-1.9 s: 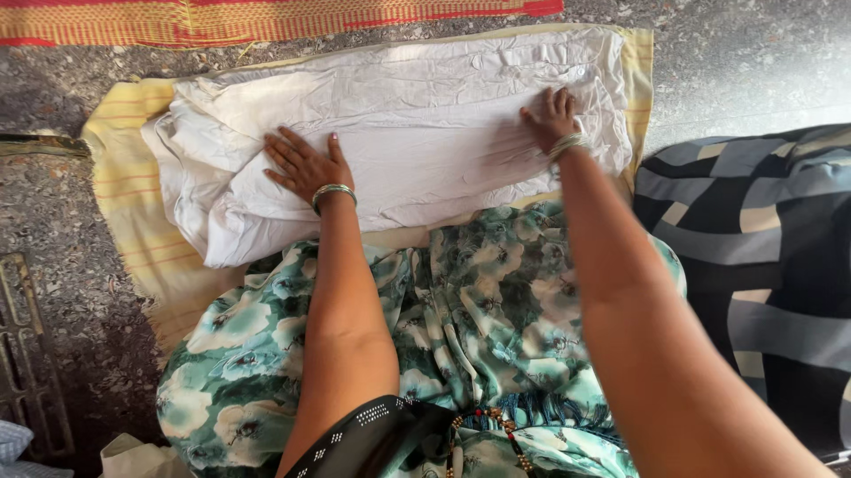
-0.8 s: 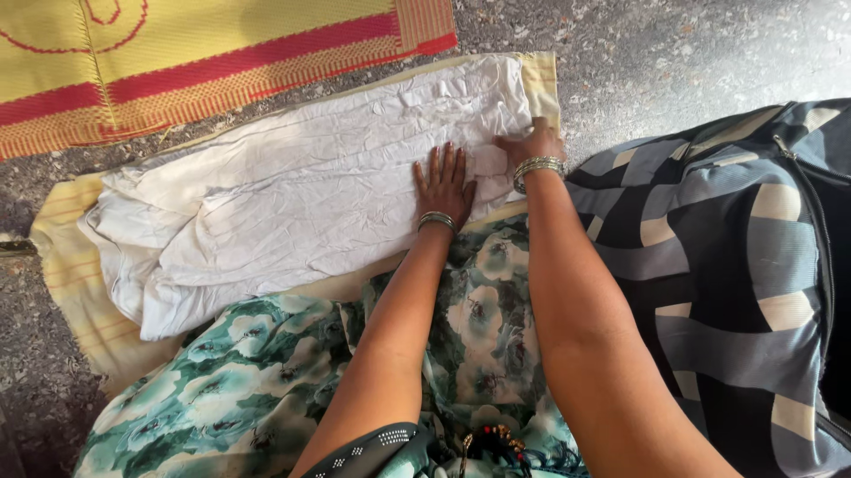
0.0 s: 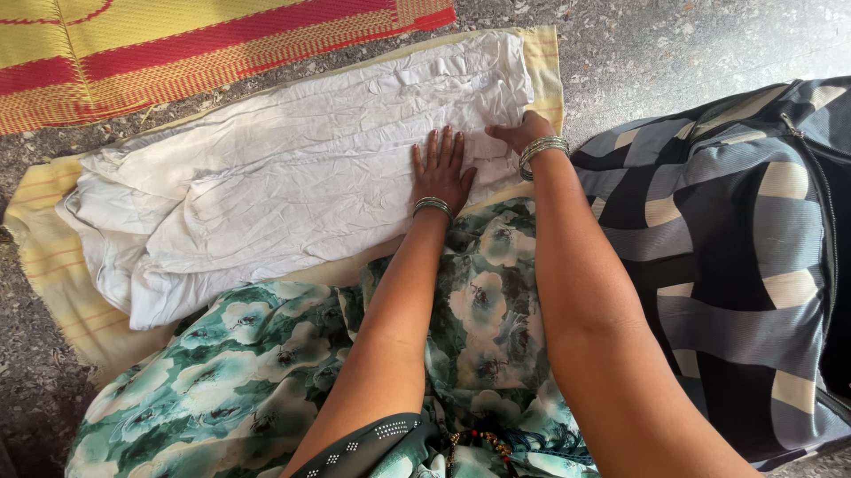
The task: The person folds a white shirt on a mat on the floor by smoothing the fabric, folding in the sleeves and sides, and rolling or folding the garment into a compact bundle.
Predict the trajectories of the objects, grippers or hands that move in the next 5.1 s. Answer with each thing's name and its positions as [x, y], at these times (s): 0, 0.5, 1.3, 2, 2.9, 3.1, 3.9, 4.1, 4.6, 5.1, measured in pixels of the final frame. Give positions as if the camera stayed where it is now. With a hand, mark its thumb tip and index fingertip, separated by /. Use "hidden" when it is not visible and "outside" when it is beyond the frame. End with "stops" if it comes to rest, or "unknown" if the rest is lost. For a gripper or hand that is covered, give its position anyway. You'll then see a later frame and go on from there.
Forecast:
white collared shirt: [306, 173] [304, 177] [256, 198] [261, 195] [250, 192] [247, 192] [259, 190] [262, 190] [268, 186] [260, 193]
left hand: [474, 170]/[459, 133] [473, 172]/[458, 136] [306, 168]/[339, 143] [353, 186]/[347, 163] [363, 196]/[345, 196] [352, 195]/[342, 197] [321, 159]/[314, 179] [320, 172]/[320, 176] [323, 177]/[320, 173] [356, 191]/[325, 169]
right hand: [487, 132]/[524, 120] [484, 138]/[508, 108] [326, 208]/[328, 148] [368, 150]/[376, 119] [394, 174]/[382, 146] [397, 160]/[388, 134] [361, 204]/[339, 172] [360, 201]/[336, 168] [345, 190]/[343, 183] [347, 164]/[344, 134]

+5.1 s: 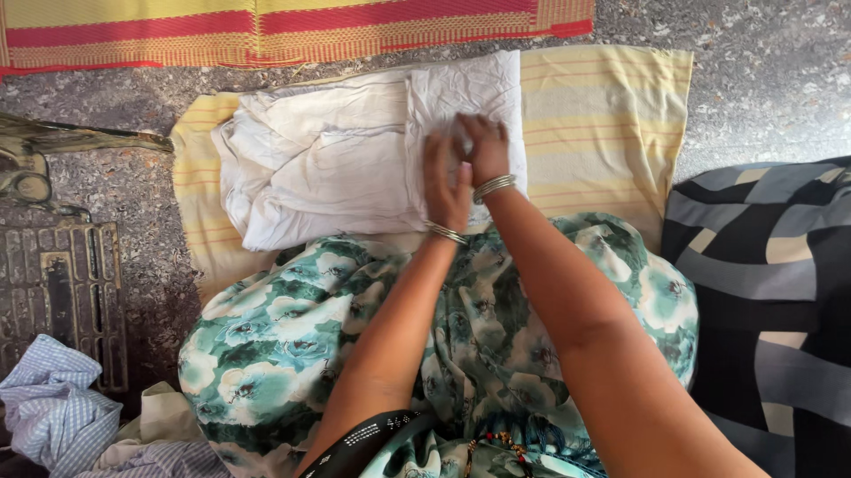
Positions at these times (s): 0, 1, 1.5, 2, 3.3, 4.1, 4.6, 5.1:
left hand: [463, 164]/[441, 138] [501, 115]/[485, 83] [437, 88]/[410, 65] [453, 106]/[419, 84] [457, 185]/[451, 151] [410, 155]/[397, 168] [424, 134]/[447, 158] [439, 129]/[450, 151]
right hand: [455, 142]/[460, 115] [462, 107]/[484, 71] [464, 110]/[479, 75] [464, 109]/[480, 74] [475, 157]/[492, 125] [417, 212]/[427, 156] [465, 182]/[462, 156] [457, 215]/[444, 170]

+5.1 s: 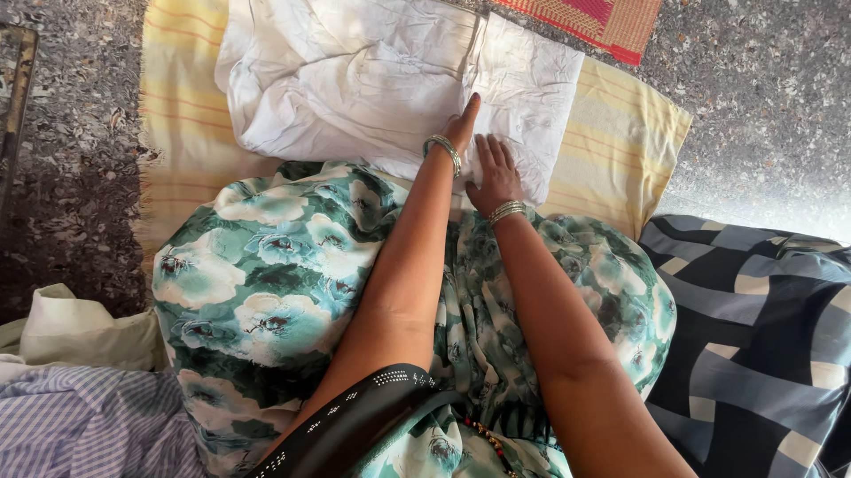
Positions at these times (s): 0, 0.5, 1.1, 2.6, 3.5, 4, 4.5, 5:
white collared shirt: [399, 96] [395, 92] [388, 87] [387, 78] stops
left hand: [477, 96]/[463, 122] [450, 68]/[454, 105] [480, 40]/[481, 46] [492, 135]/[485, 97] [443, 77]/[410, 45] [482, 69]/[472, 35] [434, 77]/[408, 37] [407, 138]/[370, 110]
right hand: [473, 185]/[481, 137] [533, 136]/[541, 124] [507, 137]/[516, 115] [518, 100]/[526, 81] [503, 58]/[528, 38] [493, 84]/[510, 61] [494, 96]/[521, 74] [460, 186]/[482, 148]

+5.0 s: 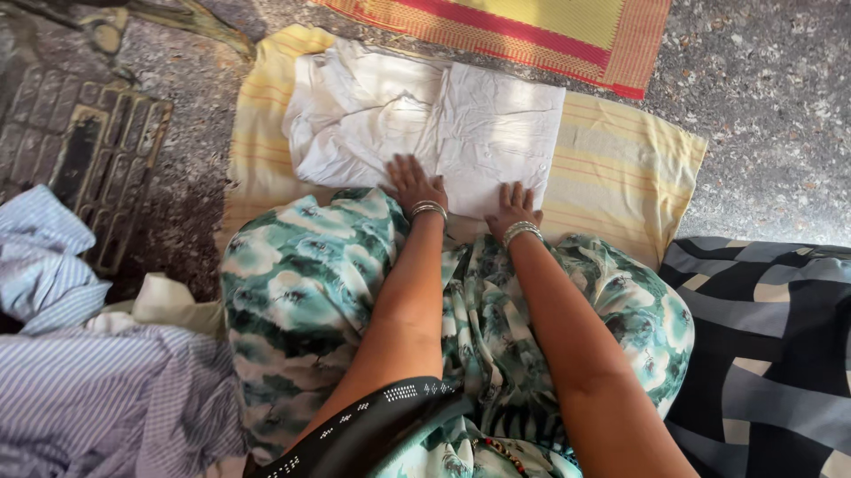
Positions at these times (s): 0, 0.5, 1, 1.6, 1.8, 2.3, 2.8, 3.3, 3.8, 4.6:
white collared shirt: [423, 130] [429, 142] [422, 135] [420, 130] [424, 130] [418, 134] [431, 131] [478, 123] [507, 129] [507, 142]
left hand: [440, 175]/[409, 154] [380, 152]/[354, 191] [348, 144]/[332, 170] [344, 127]/[332, 136] [346, 127]/[332, 133] [340, 140]/[326, 135] [348, 118]/[324, 112] [471, 184]/[488, 151] [501, 215]/[520, 173] [458, 166]/[433, 141]
right hand: [488, 216]/[507, 183] [474, 195]/[484, 171] [444, 146]/[453, 117] [431, 155]/[441, 126] [428, 144]/[443, 114] [441, 109]/[456, 87] [468, 105]/[460, 91] [527, 111]/[500, 96] [570, 115]/[533, 107] [561, 159]/[579, 138]

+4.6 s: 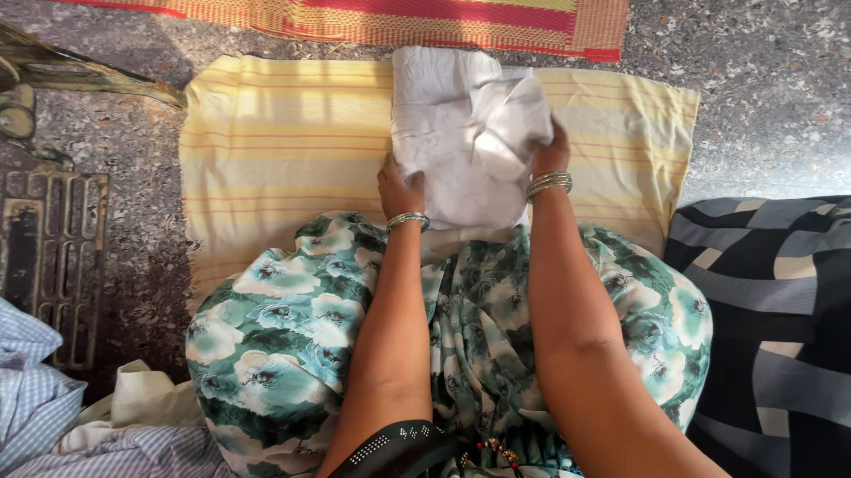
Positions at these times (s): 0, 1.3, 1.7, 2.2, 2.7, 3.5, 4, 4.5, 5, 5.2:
white collared shirt: [468, 137] [475, 187] [475, 187] [470, 163] [467, 163] [466, 159] [466, 159] [458, 165] stops
left hand: [421, 173]/[388, 151] [464, 233]/[460, 194] [469, 214]/[455, 207] [471, 190]/[456, 158] [466, 187]/[454, 155] [449, 122]/[447, 104] [436, 100]/[415, 74] [400, 104]/[371, 86] [473, 120]/[452, 87] [466, 110]/[440, 83]
right hand: [533, 137]/[549, 108] [461, 245]/[472, 208] [517, 222]/[539, 198] [550, 100]/[543, 90] [516, 91]/[530, 97] [475, 83]/[485, 52] [473, 109]/[497, 79] [516, 85]/[519, 78] [512, 91]/[518, 98] [527, 86]/[534, 85]

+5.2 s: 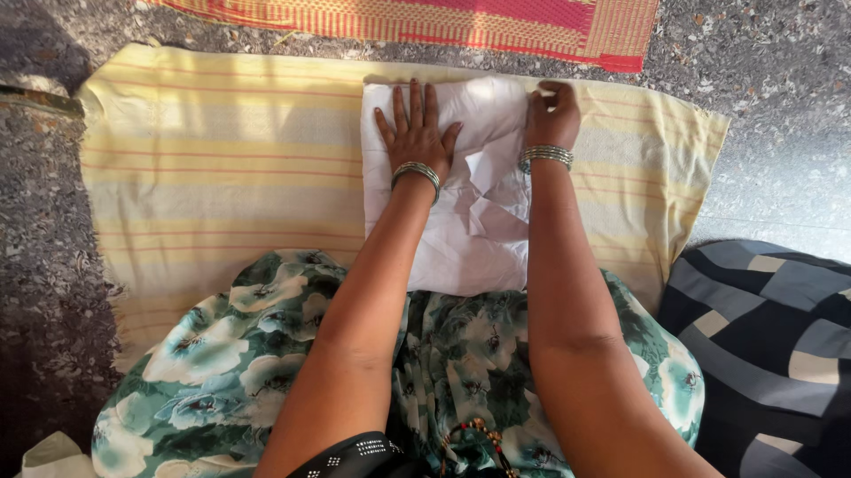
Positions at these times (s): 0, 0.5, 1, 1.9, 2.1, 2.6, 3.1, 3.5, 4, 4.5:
white collared shirt: [449, 185] [454, 180] [454, 180] [478, 228] [484, 214] [478, 184] [469, 192] [461, 185] [516, 241] outside
left hand: [459, 124]/[428, 84] [452, 148]/[427, 106] [453, 184]/[433, 141] [429, 260]/[422, 238] [414, 223]/[370, 211] [429, 215]/[398, 197] [394, 200]/[390, 191] [409, 195]/[391, 177] [507, 293]/[486, 240] outside
right hand: [537, 92]/[545, 91] [463, 137]/[494, 98] [467, 149]/[499, 108] [547, 269]/[550, 266] [570, 233]/[595, 220] [541, 204]/[542, 207] [605, 190]/[549, 185] [521, 205]/[514, 193] [518, 293]/[548, 247] outside

